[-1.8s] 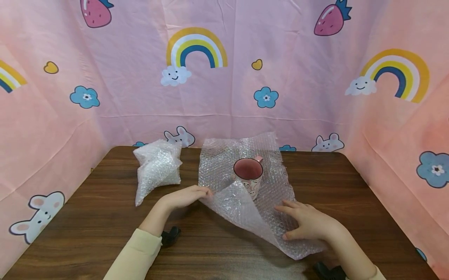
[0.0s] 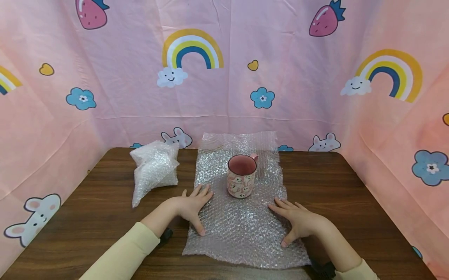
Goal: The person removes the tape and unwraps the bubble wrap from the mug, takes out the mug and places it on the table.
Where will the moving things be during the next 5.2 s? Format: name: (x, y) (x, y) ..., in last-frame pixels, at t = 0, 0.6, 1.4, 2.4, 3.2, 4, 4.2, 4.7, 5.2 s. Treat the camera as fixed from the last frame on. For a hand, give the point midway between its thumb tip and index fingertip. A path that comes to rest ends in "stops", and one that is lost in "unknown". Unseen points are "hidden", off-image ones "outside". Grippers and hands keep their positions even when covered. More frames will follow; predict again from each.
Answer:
right hand: (267, 224) (266, 222) (266, 224) (262, 194) (253, 173) (241, 171) (239, 171) stops

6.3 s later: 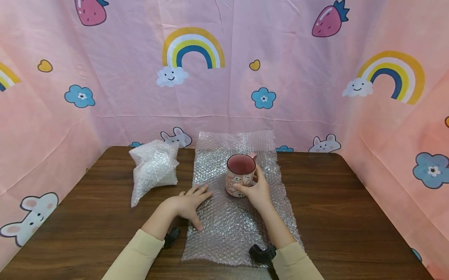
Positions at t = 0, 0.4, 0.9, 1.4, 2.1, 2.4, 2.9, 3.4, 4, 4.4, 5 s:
pink patterned mug: (241, 175) (241, 175) (243, 174) (245, 172) (254, 166) (260, 164) (275, 160) (290, 160) (300, 161) (305, 164) (307, 166)
right hand: (236, 173) (236, 173) (238, 171) (241, 169) (250, 163) (255, 161) (270, 159) (285, 157) (296, 159) (300, 162) unknown

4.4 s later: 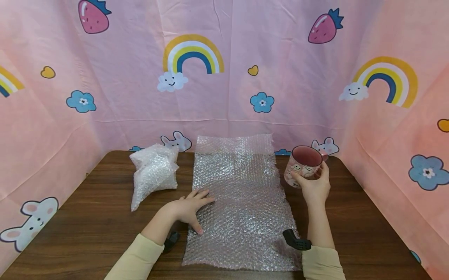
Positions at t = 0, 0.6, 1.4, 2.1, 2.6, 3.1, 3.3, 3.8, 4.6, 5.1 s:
pink patterned mug: (303, 166) (305, 169) (308, 171) stops

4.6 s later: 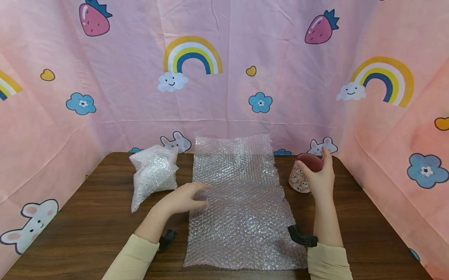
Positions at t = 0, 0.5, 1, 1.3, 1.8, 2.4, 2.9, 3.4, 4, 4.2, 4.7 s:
left hand: (203, 194) (198, 184) (186, 175) (174, 169) (156, 161) (141, 156) (134, 155) (125, 155) (124, 158) stops
right hand: (305, 153) (297, 152) (285, 153) (275, 153) (251, 159) (227, 164) (206, 166) (190, 169) (176, 170) (173, 169) (166, 170)

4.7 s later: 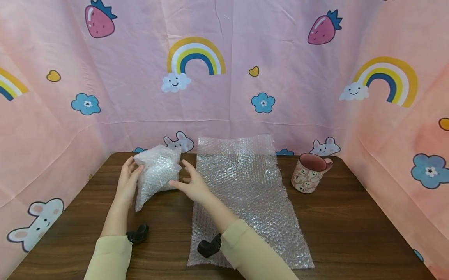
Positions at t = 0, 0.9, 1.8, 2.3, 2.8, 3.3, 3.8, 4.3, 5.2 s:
bubble-wrapped bundle: (158, 173) (158, 173) (156, 173) (157, 171) (159, 167) (163, 166) (171, 164) (178, 164) (191, 165)
left hand: (129, 160) (133, 163) (136, 166) (137, 165) (139, 161) (144, 159) (152, 157) (160, 158) (173, 159)
right hand: (170, 169) (165, 175) (161, 177) (161, 176) (164, 174) (170, 172) (179, 168) (185, 169) (200, 168)

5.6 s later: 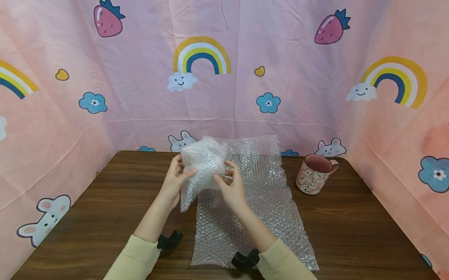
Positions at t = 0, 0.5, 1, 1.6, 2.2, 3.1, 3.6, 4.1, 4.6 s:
bubble-wrapped bundle: (203, 166) (213, 168) (222, 170) (233, 175) (244, 178) stops
left hand: (185, 161) (194, 165) (204, 166) (215, 170) (226, 170) (228, 172) (226, 173) (225, 172) (227, 165)
right hand: (212, 168) (221, 171) (229, 173) (240, 178) (250, 180) (252, 184) (253, 184) (260, 185) (264, 174)

